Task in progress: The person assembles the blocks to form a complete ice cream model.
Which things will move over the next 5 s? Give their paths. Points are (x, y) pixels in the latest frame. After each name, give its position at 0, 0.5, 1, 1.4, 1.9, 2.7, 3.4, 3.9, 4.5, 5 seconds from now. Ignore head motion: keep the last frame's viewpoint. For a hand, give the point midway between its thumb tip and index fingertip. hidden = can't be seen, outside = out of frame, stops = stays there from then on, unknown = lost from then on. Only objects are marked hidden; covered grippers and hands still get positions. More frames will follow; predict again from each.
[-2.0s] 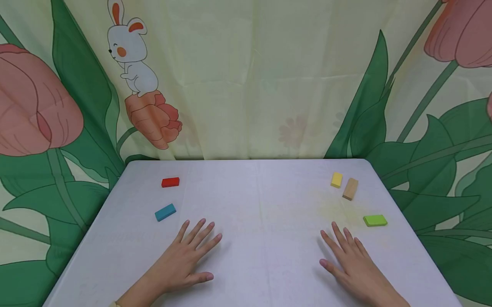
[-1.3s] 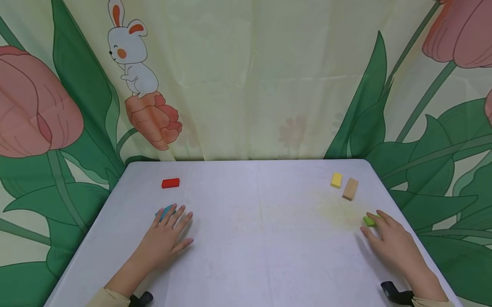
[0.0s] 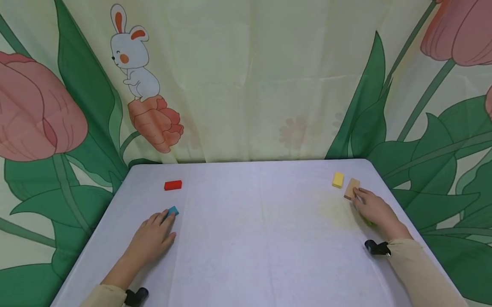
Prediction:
plain wooden block: (352, 189) (349, 197) (343, 202) (330, 207) (320, 212) (301, 222) (289, 229) (282, 233) (277, 235) (273, 238)
blue block: (170, 213) (170, 213) (169, 214) (169, 214) (171, 214) (175, 212) (182, 211) (190, 210) (200, 209) (209, 209)
left hand: (174, 225) (172, 226) (172, 226) (173, 226) (174, 227) (179, 225) (187, 224) (195, 223) (204, 223) (214, 221)
right hand: (358, 194) (354, 202) (347, 207) (335, 214) (324, 214) (305, 225) (293, 232) (286, 235) (280, 238) (277, 240)

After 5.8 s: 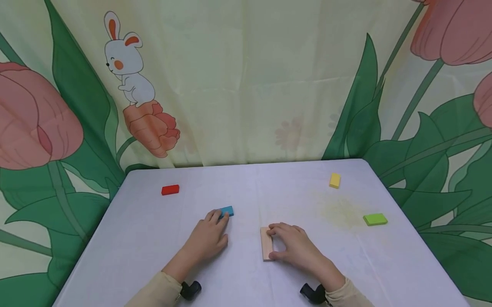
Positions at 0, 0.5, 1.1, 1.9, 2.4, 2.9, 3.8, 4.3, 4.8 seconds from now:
blue block: (224, 211) (237, 213) (251, 216) (257, 216) (257, 216) (260, 217) (262, 222) stops
left hand: (229, 225) (242, 226) (256, 228) (252, 216) (245, 211) (248, 213) (255, 222) (257, 226) (272, 244)
right hand: (271, 247) (269, 249) (269, 248) (273, 227) (277, 211) (277, 214) (280, 221) (281, 224) (287, 223)

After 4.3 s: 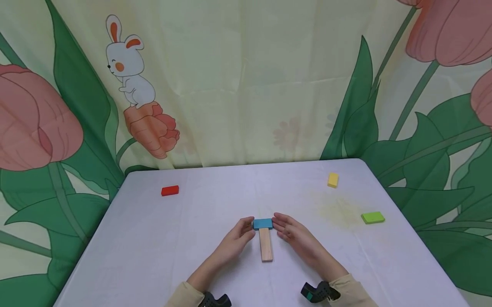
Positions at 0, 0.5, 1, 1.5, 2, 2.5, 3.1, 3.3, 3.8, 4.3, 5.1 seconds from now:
green block: (373, 217) (373, 217) (373, 217) (373, 217) (373, 217) (372, 217) (360, 217) (356, 217) (335, 215) (318, 212) (291, 208)
left hand: (258, 225) (272, 243) (272, 248) (272, 251) unknown
right hand: (281, 223) (287, 222) (303, 221) (338, 210) (374, 208) (382, 213) (370, 215) (366, 215) (346, 213) (330, 211) (302, 206)

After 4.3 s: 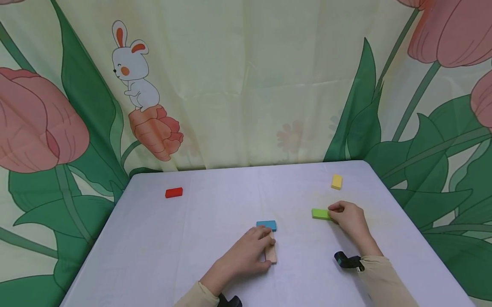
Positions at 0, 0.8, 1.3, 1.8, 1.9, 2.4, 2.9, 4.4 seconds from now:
green block: (322, 214) (295, 210) (284, 210) (273, 211) (271, 212) (271, 212) (267, 214) (266, 216)
left hand: (275, 254) (275, 254) (276, 254) (276, 254) (276, 254) (262, 213) (257, 211) (235, 216)
right hand: (334, 213) (305, 208) (294, 208) (282, 209) (282, 208) (288, 210) (282, 215) (273, 242)

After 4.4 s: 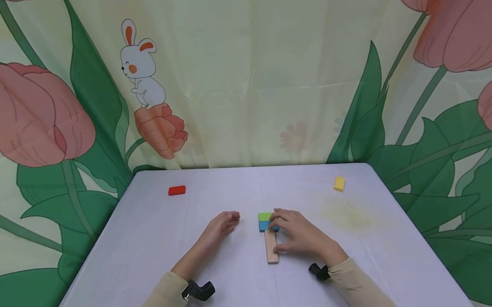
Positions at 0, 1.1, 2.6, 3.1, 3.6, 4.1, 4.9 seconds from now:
red block: (177, 190) (177, 190) (183, 190) (195, 189) (203, 190) (214, 190) (228, 191)
left hand: (237, 215) (194, 188) (183, 195) (195, 195) (204, 196) (215, 197) (229, 198)

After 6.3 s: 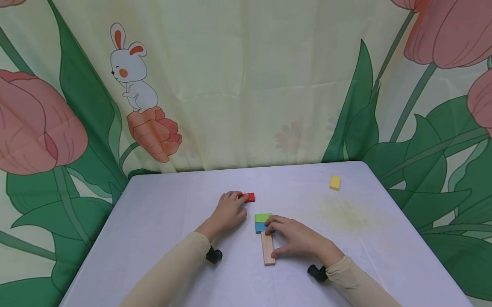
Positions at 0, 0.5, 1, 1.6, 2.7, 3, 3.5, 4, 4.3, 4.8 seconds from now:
red block: (247, 198) (252, 198) (258, 201) (261, 203) (261, 205) (261, 207) stops
left hand: (249, 204) (255, 205) (260, 206) (261, 203) (255, 204) (256, 207) (258, 213) (262, 220) (270, 229) (272, 235)
right hand: (271, 247) (271, 246) (271, 247) (270, 245) (276, 207) (276, 209) (277, 213) (277, 214) (279, 213) (301, 203)

